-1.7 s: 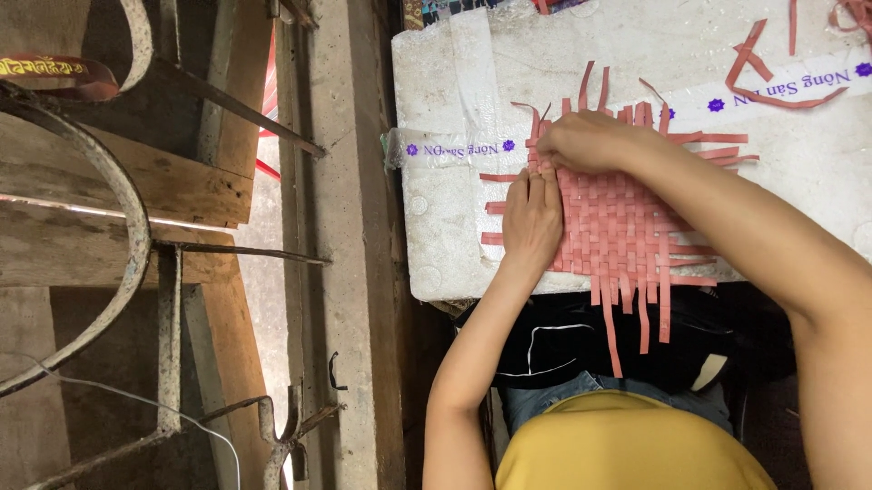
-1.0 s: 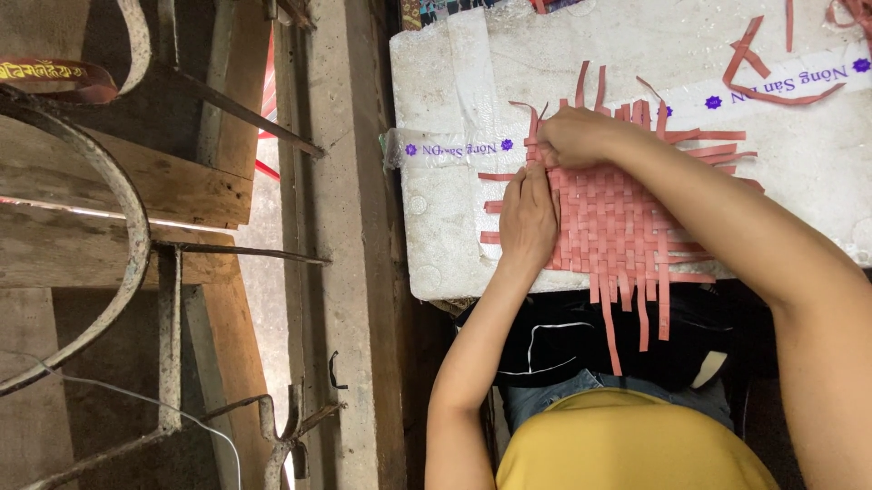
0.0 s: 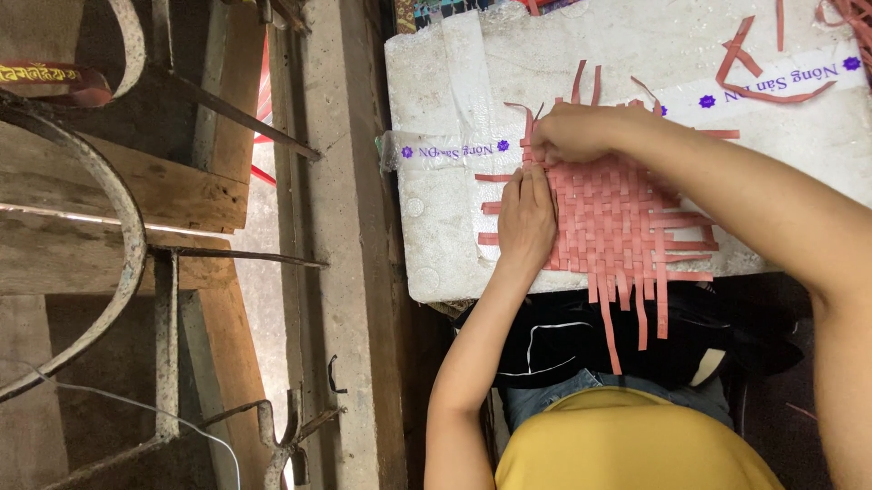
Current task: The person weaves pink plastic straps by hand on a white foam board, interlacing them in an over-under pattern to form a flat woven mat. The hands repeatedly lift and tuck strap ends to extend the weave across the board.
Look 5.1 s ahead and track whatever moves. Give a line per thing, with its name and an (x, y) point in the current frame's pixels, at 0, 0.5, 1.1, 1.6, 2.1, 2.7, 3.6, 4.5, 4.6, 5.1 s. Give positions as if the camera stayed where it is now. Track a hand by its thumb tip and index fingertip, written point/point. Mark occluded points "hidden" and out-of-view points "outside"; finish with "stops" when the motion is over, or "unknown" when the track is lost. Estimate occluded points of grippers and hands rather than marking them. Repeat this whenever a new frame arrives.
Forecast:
left hand: (546, 188)/(535, 167) (541, 189)/(538, 168) (544, 190)/(544, 170) (543, 193)/(547, 168) (544, 192)/(549, 168) (542, 191)/(547, 167) (544, 190)/(549, 166) (553, 194)/(565, 163) (554, 196)/(567, 168) (551, 194)/(562, 174)
right hand: (555, 162)/(547, 165) (550, 167)/(555, 168) (575, 163)/(573, 166) (575, 169)/(582, 170) (574, 168)/(585, 168) (583, 160)/(574, 166) (577, 167)/(584, 172) (597, 157)/(598, 150) (594, 156)/(592, 156) (600, 164)/(600, 169)

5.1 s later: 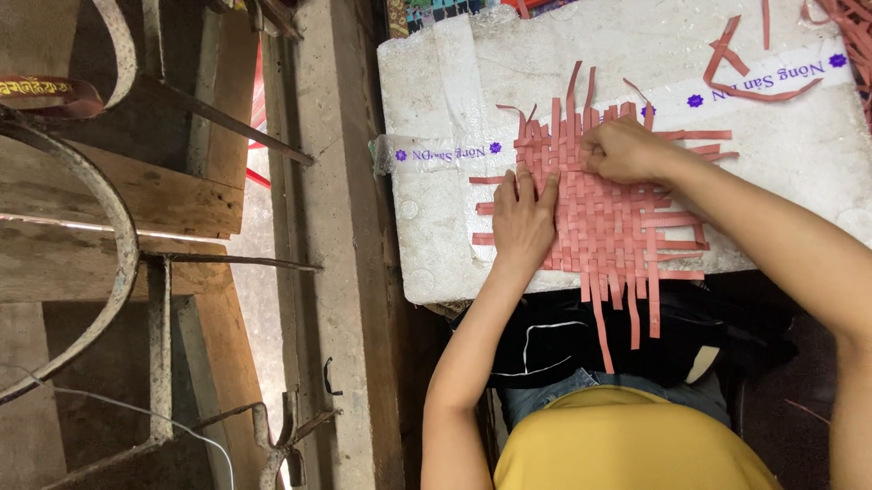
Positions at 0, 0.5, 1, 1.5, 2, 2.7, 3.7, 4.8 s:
left hand: (544, 195)/(554, 175) (550, 195)/(552, 174) (564, 195)/(554, 172) (565, 192)/(552, 173) (564, 191)/(551, 170) (560, 190)/(556, 164) stops
right hand: (591, 164)/(593, 170) (591, 162)/(584, 161) (576, 164)/(572, 162) (562, 167)/(559, 161) (567, 171)/(563, 167) (565, 161)/(563, 163) (572, 174)/(568, 166) (595, 159)/(586, 162)

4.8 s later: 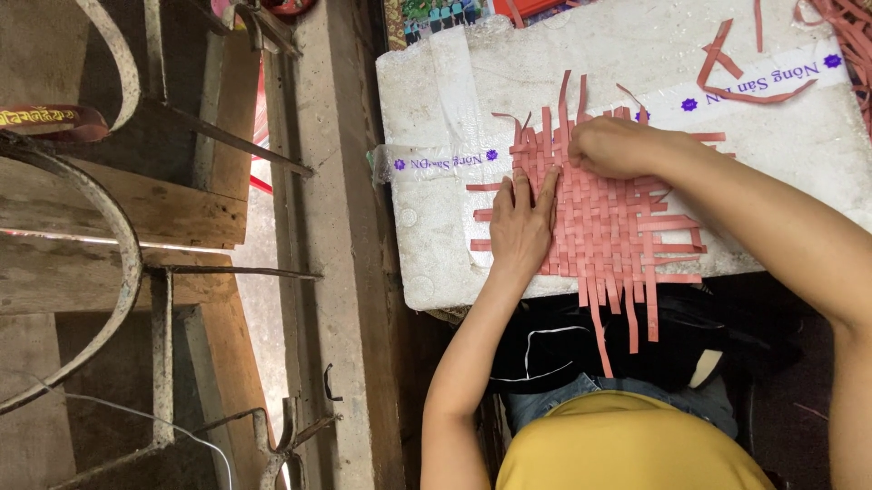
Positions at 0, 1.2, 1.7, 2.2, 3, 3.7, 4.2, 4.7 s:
right hand: (590, 165)/(581, 168) (596, 164)/(585, 162) (601, 169)/(597, 167) (607, 168)/(597, 163) (605, 170)/(600, 152) (607, 177)/(594, 159) (608, 176)/(599, 163) (597, 172)/(603, 167)

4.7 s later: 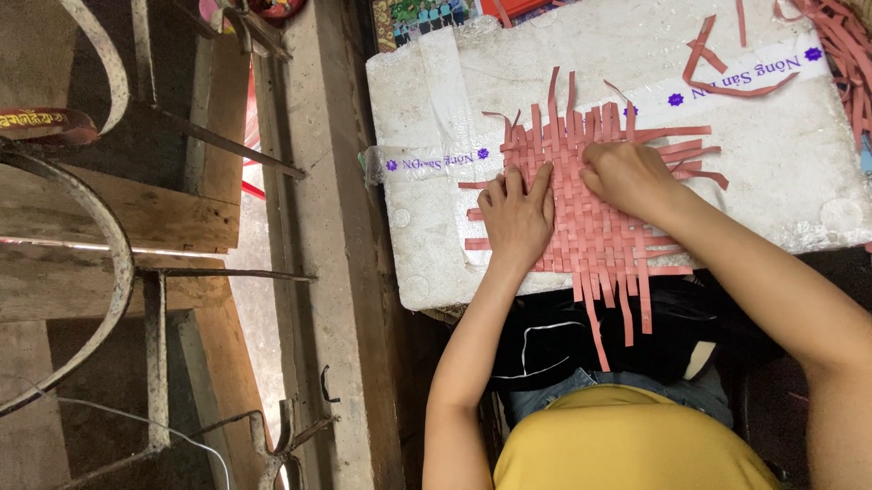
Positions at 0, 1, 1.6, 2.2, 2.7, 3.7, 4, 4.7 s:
left hand: (549, 189)/(547, 167) (551, 191)/(549, 170) (551, 191)/(552, 167) (555, 188)/(545, 161) (556, 192)/(540, 160) (499, 192)/(503, 180) (498, 197)/(504, 181) (463, 196)/(454, 175)
right hand: (585, 176)/(590, 171) (584, 179)/(600, 176) (602, 156)/(600, 156) (575, 178)/(576, 164) (575, 177)/(577, 164) (573, 178)/(570, 163) (570, 177)/(566, 165) (541, 189)/(514, 173)

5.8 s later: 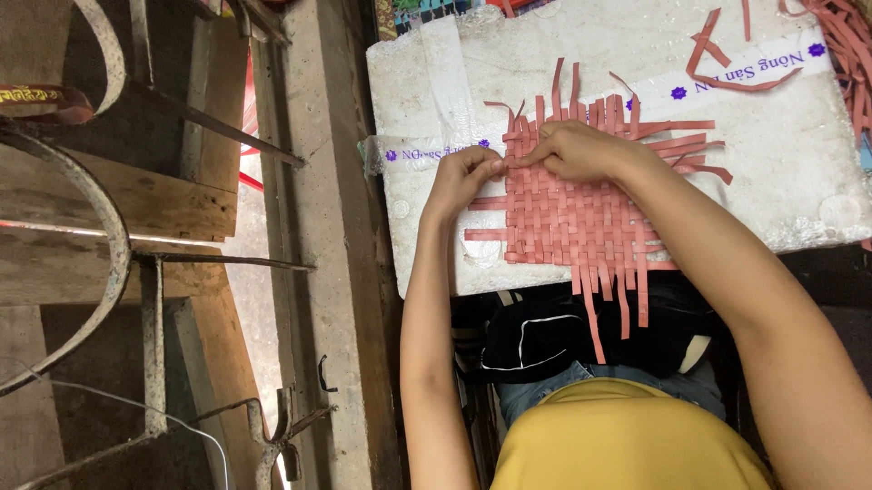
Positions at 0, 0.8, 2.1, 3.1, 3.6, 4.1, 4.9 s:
left hand: (507, 164)/(509, 167) (496, 173)/(500, 167) (502, 173)/(504, 162) (508, 175)/(505, 176) (505, 172)/(505, 173) (508, 172)/(503, 173) (526, 194)/(514, 185)

